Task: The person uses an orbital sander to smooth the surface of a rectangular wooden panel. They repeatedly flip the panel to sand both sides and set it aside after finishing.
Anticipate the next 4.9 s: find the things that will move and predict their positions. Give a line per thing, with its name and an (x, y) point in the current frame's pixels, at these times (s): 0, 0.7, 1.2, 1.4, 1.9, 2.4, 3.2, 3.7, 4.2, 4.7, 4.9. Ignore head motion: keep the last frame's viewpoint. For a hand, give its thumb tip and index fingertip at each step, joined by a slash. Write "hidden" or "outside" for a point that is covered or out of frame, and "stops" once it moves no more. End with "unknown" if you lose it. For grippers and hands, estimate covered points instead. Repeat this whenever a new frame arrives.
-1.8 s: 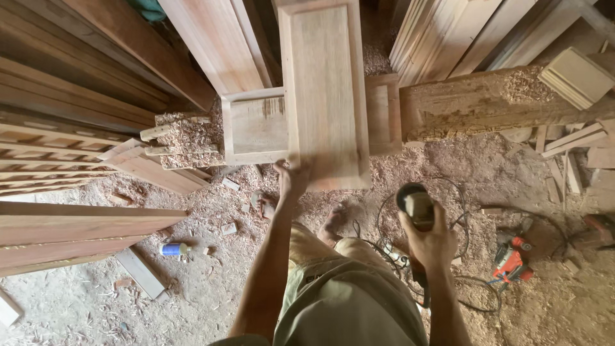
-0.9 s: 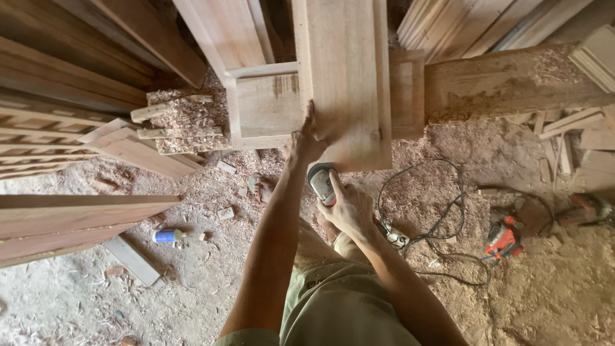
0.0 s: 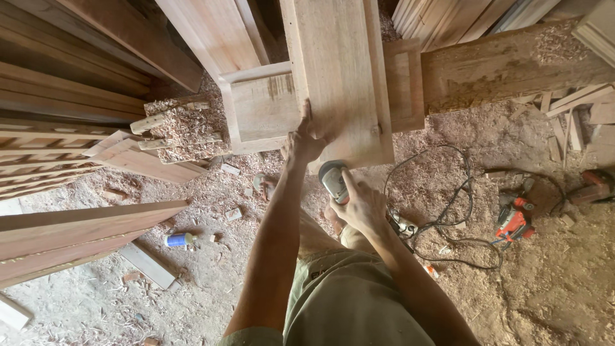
rectangular wooden panel: (338, 65) (339, 65) (342, 65) (348, 62) (356, 107) (368, 116) (348, 101) (354, 107) (363, 110) (368, 109) (368, 104)
handheld electric disc sander: (337, 185) (327, 189) (411, 182) (444, 200) (482, 208) (478, 197) (396, 175) (315, 181) (322, 186) (280, 179) (297, 175)
left hand: (333, 136)/(302, 99) (334, 137)/(305, 99) (331, 136)/(306, 99) (329, 136)/(308, 100) (357, 159)/(362, 156) (350, 161)/(355, 161) outside/(322, 319) (263, 102)/(246, 84) (292, 133)/(264, 99) (297, 129)/(266, 93) (296, 124)/(264, 89)
right hand: (332, 200)/(346, 168) (322, 202)/(334, 172) (401, 193)/(425, 172) (430, 205)/(459, 189) (467, 213)/(497, 206) (464, 202)/(494, 194) (379, 182)/(413, 169) (305, 190)/(327, 167) (313, 198)/(333, 174) (278, 196)/(288, 163) (294, 190)/(306, 159)

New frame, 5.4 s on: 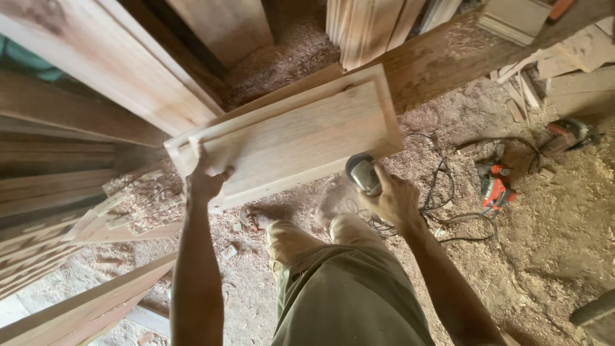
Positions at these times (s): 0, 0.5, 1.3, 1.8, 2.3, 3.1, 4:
rectangular wooden panel: (293, 137) (305, 142) (301, 141) (310, 140) (306, 139) (319, 131) (331, 123)
handheld electric disc sander: (366, 177) (425, 177) (431, 168) (403, 175) (379, 179) (297, 205) (298, 213)
left hand: (234, 167)/(194, 140) (238, 174)/(201, 147) (236, 171)/(198, 146) (241, 169)/(200, 146) (240, 171)/(201, 145) (247, 165)/(216, 141) (252, 161)/(225, 134)
right hand: (361, 190)/(372, 165) (417, 188)/(437, 165) (420, 178)/(444, 153) (395, 191)/(417, 164) (372, 196)/(388, 165) (297, 225)/(305, 190) (291, 223)/(303, 199)

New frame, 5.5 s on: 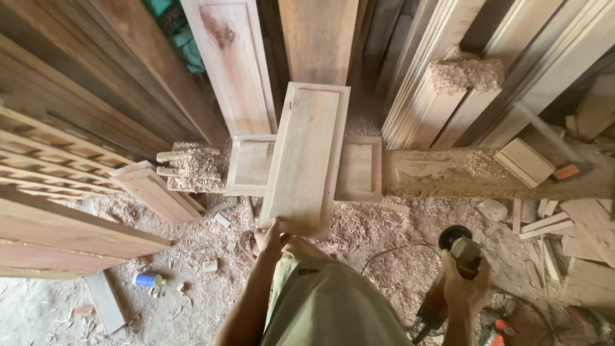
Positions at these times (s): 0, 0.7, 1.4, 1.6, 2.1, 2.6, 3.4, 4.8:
rectangular wooden panel: (306, 156) (313, 145) (310, 144) (312, 145) (310, 147) (308, 149) (310, 149) (307, 143)
handheld electric disc sander: (465, 256) (415, 246) (294, 237) (278, 233) (284, 230) (312, 232) (265, 241) (370, 247)
left hand: (277, 221)/(277, 227) (285, 207)/(261, 201) (287, 194)/(271, 162) (289, 196)/(275, 164) (289, 196)/(274, 163) (292, 196)/(277, 164) stops
right hand: (447, 257)/(479, 257) (397, 250)/(426, 239) (286, 246)/(302, 223) (272, 246)/(289, 219) (278, 242)/(293, 218) (305, 243)/(323, 221) (263, 254)/(274, 226) (359, 253)/(381, 240)

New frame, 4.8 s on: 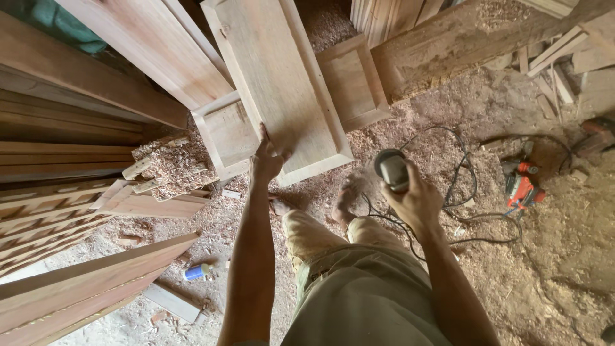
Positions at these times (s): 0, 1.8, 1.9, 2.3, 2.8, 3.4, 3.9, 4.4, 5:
rectangular wooden panel: (277, 82) (264, 181) (264, 181) (264, 181) (279, 133) (303, 117) (302, 110) (300, 105) (299, 106)
handheld electric disc sander: (394, 173) (503, 169) (499, 155) (484, 153) (491, 178) (497, 181) (403, 163) (268, 192) (278, 180)
right hand: (385, 183)/(403, 161) (480, 169)/(512, 160) (482, 168)/(515, 158) (463, 163)/(495, 146) (471, 186)/(504, 169) (476, 190)/(513, 174) (386, 174)/(413, 154) (268, 202)/(273, 177) (278, 196)/(283, 165)

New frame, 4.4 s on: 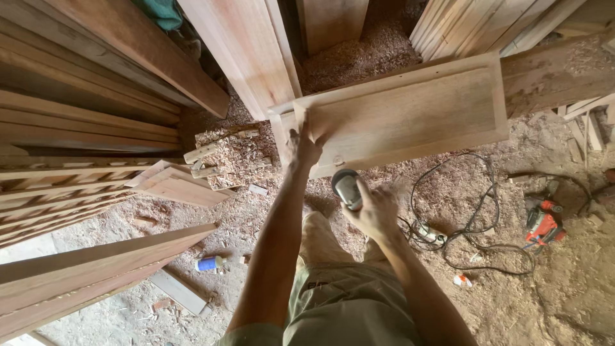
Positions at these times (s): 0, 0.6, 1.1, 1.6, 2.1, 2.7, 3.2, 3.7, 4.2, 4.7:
rectangular wooden panel: (402, 111) (402, 112) (393, 118) (393, 121) (403, 113) (413, 109) (424, 107) (422, 111) (405, 122) (458, 127)
handheld electric disc sander: (349, 191) (357, 181) (475, 164) (464, 166) (400, 175) (346, 186) (328, 191) (468, 194) (525, 190) (544, 163)
left hand: (325, 137)/(303, 110) (324, 136)/(302, 113) (317, 137)/(293, 113) (318, 139)/(294, 112) (323, 136)/(298, 112) (331, 138)/(309, 113) (335, 134)/(315, 109) (329, 157)/(315, 158) (316, 160)/(321, 168) (369, 194)/(370, 178)
right hand: (345, 202)/(357, 177) (354, 196)/(366, 167) (465, 176)/(485, 153) (455, 181)/(477, 154) (395, 190)/(410, 162) (344, 202)/(355, 171) (326, 206)/(335, 178) (451, 204)/(477, 191) (512, 196)/(534, 191) (526, 169)/(557, 160)

